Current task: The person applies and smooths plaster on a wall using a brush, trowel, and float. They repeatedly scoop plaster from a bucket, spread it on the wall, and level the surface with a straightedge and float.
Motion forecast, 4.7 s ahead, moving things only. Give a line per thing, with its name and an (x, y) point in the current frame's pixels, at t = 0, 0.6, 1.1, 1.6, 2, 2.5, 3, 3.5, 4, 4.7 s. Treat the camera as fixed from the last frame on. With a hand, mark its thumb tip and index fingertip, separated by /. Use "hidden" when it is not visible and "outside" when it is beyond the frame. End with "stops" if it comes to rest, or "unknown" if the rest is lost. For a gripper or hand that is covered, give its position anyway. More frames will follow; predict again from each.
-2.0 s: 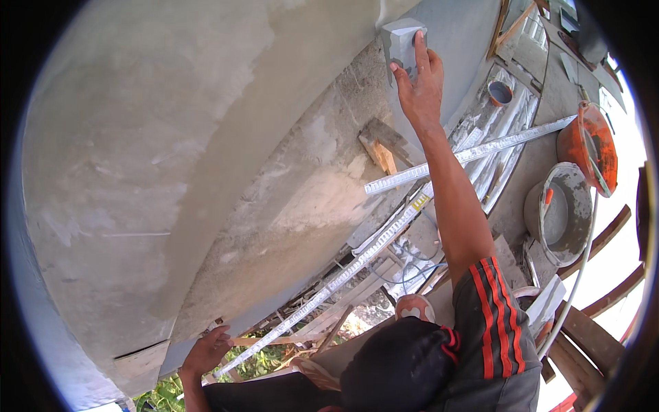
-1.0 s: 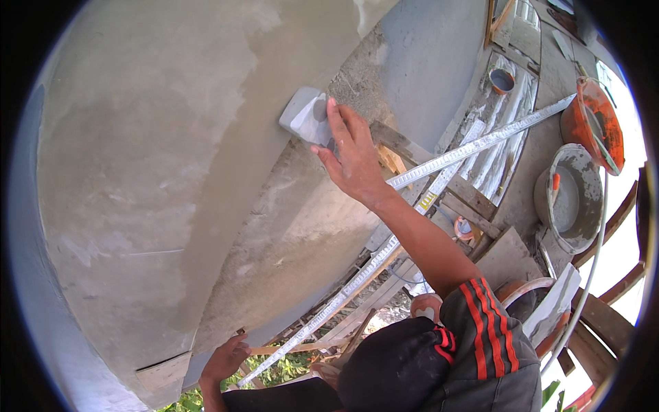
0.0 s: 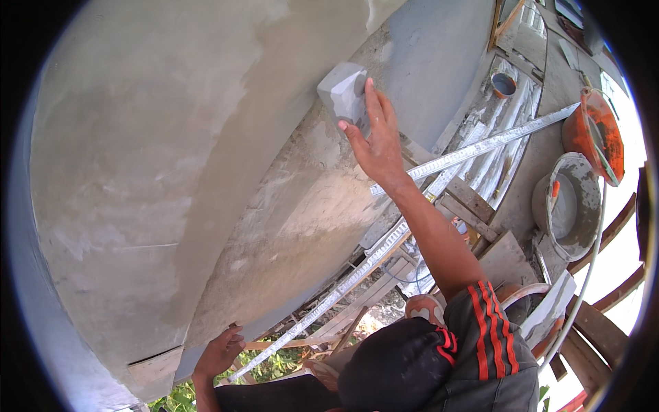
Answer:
gray block plastering float: (345, 95) (350, 84) (366, 72) (367, 71) (373, 76) (331, 122) (291, 245) (383, 93) (323, 129) (319, 120)
left hand: (243, 347)/(238, 331) (245, 348)/(241, 332) (247, 351)/(242, 335) (249, 353)/(244, 336) (249, 350)/(244, 332) (250, 355)/(245, 337) (307, 372)/(311, 343) (301, 372)/(309, 348) (302, 384)/(311, 360) (297, 388)/(306, 367)
right hand: (338, 130)/(363, 84) (340, 121)/(368, 75) (354, 98)/(383, 57) (358, 99)/(385, 53) (360, 100)/(387, 57) (324, 161)/(343, 108) (314, 259)/(292, 215) (376, 96)/(410, 60) (310, 148)/(342, 96) (308, 142)/(338, 90)

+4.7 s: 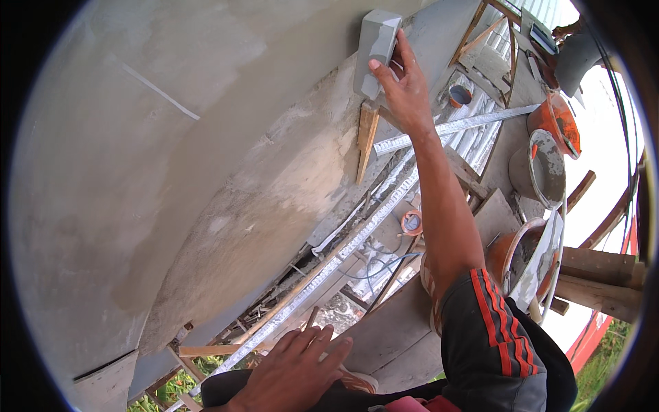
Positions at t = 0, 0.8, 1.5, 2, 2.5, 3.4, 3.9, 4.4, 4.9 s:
gray block plastering float: (377, 53) (294, 119) (212, 233) (356, 59) (278, 125) (238, 194) (277, 139) (430, 82) (430, 77)
left hand: (337, 375)/(345, 341) (333, 394)/(337, 361) (334, 398)/(338, 368) (345, 378)/(353, 347) (337, 394)/(342, 362) (326, 403)/(329, 374) (331, 392)/(337, 364) (357, 407)/(357, 386) outside/(385, 407)
right hand: (367, 66)/(397, 36) (283, 153)/(316, 98) (237, 243)/(230, 203) (345, 78)/(386, 43) (271, 160)/(303, 107) (252, 214)/(259, 175) (278, 164)/(307, 115) (416, 77)/(468, 73) (436, 62)/(446, 62)

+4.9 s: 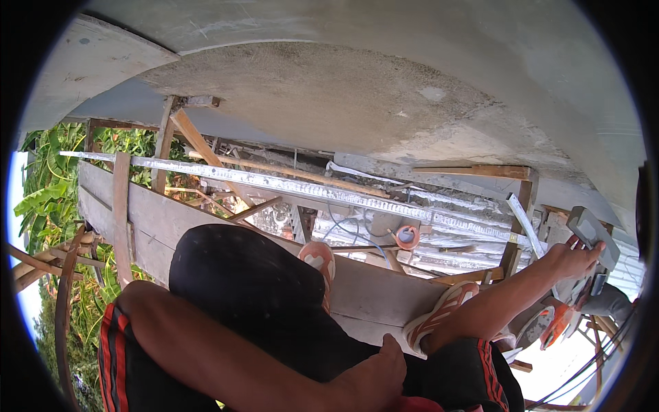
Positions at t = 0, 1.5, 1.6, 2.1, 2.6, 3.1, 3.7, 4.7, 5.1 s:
gray block plastering float: (594, 237) (632, 229) (631, 231) (629, 225) hidden (453, 223) (336, 209) (346, 240) (350, 236)
left hand: (377, 384)/(380, 366) (277, 342)/(279, 324) (265, 334)/(268, 318) (286, 359)/(286, 341) (318, 406)/(315, 388) (344, 399)/(343, 389) outside (181, 345)/(199, 344) (174, 328)/(193, 327)
right hand: (606, 243)/(600, 242) (637, 244)/(638, 226) (638, 245)/(639, 227) unknown

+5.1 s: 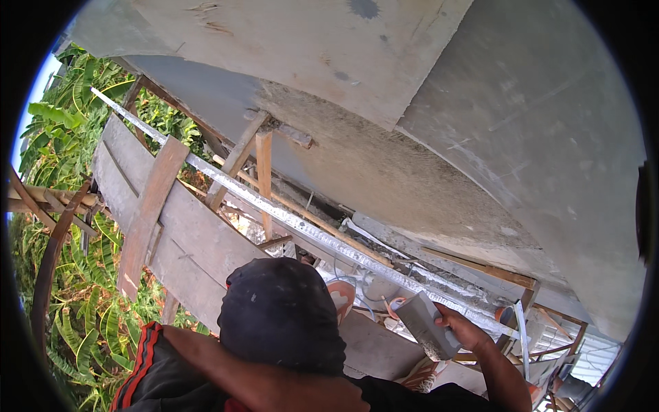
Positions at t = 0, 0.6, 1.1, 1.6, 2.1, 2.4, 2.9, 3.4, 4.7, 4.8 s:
gray block plastering float: (427, 325) (429, 330) (435, 340) (431, 343) (479, 256) (493, 223) (487, 195) (498, 211) (511, 220) (518, 217)
left hand: (319, 410)/(322, 403) outside/(317, 404) (306, 394)/(313, 387) (312, 396)/(321, 387) outside/(326, 401) outside outside/(342, 407) outside/(357, 400) outside/(370, 404) outside/(368, 404)
right hand: (436, 323)/(427, 305) (437, 326)/(429, 309) (443, 335)/(432, 324) (442, 340)/(435, 325) (459, 271)/(501, 258) (464, 218)/(510, 243) (459, 202)/(511, 222) (471, 215)/(518, 238) (498, 224)/(538, 244) (492, 218)/(533, 236)

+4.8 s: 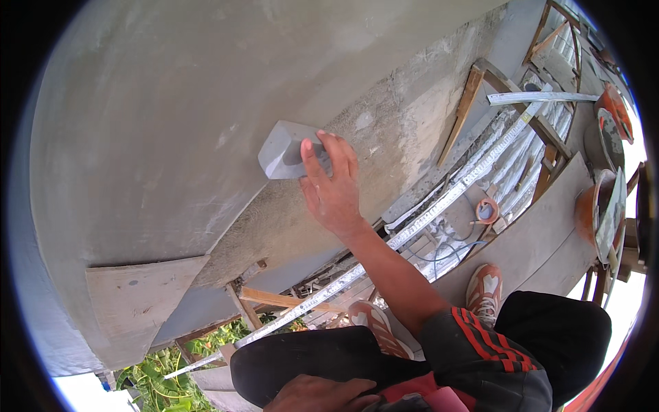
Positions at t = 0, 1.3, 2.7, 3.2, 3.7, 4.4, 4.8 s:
gray block plastering float: (291, 150) (331, 113) (354, 182) (326, 153) (285, 197) (325, 157) (307, 159)
left hand: (375, 406)/(370, 391) (393, 376)/(386, 364) (356, 382)/(351, 355) (350, 380)/(339, 344) (334, 383)/(330, 343) (337, 366)/(333, 327) (355, 385)/(358, 342)
right hand: (302, 172)/(304, 140) (331, 141)/(371, 90) (361, 178)/(363, 156) (348, 155)/(337, 134) (308, 188)/(297, 169) (348, 158)/(334, 138) (324, 160)/(312, 140)

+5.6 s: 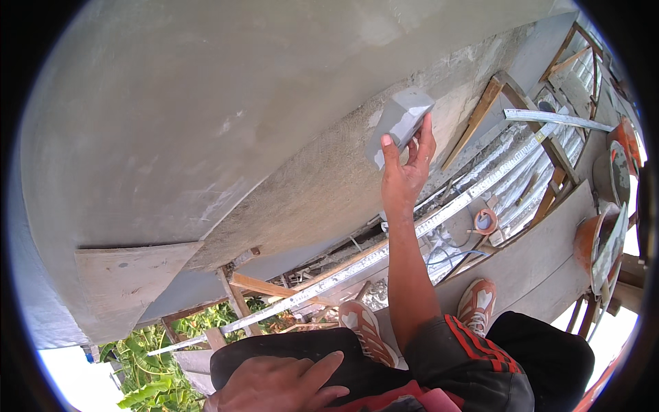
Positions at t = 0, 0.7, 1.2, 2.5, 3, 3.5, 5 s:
gray block plastering float: (399, 125) (372, 104) (379, 99) (344, 250) (532, 157) hidden (623, 266)
left hand: (338, 393)/(332, 355) (346, 392)/(339, 358) (482, 398)/(492, 356) (369, 409)/(389, 388) (391, 395)/(400, 367) (486, 276)/(480, 249) (626, 213)/(623, 203)
right hand: (383, 138)/(426, 116) (350, 129)/(404, 98) (356, 119)/(409, 82) (362, 264)/(325, 245) (534, 196)/(529, 141) unknown

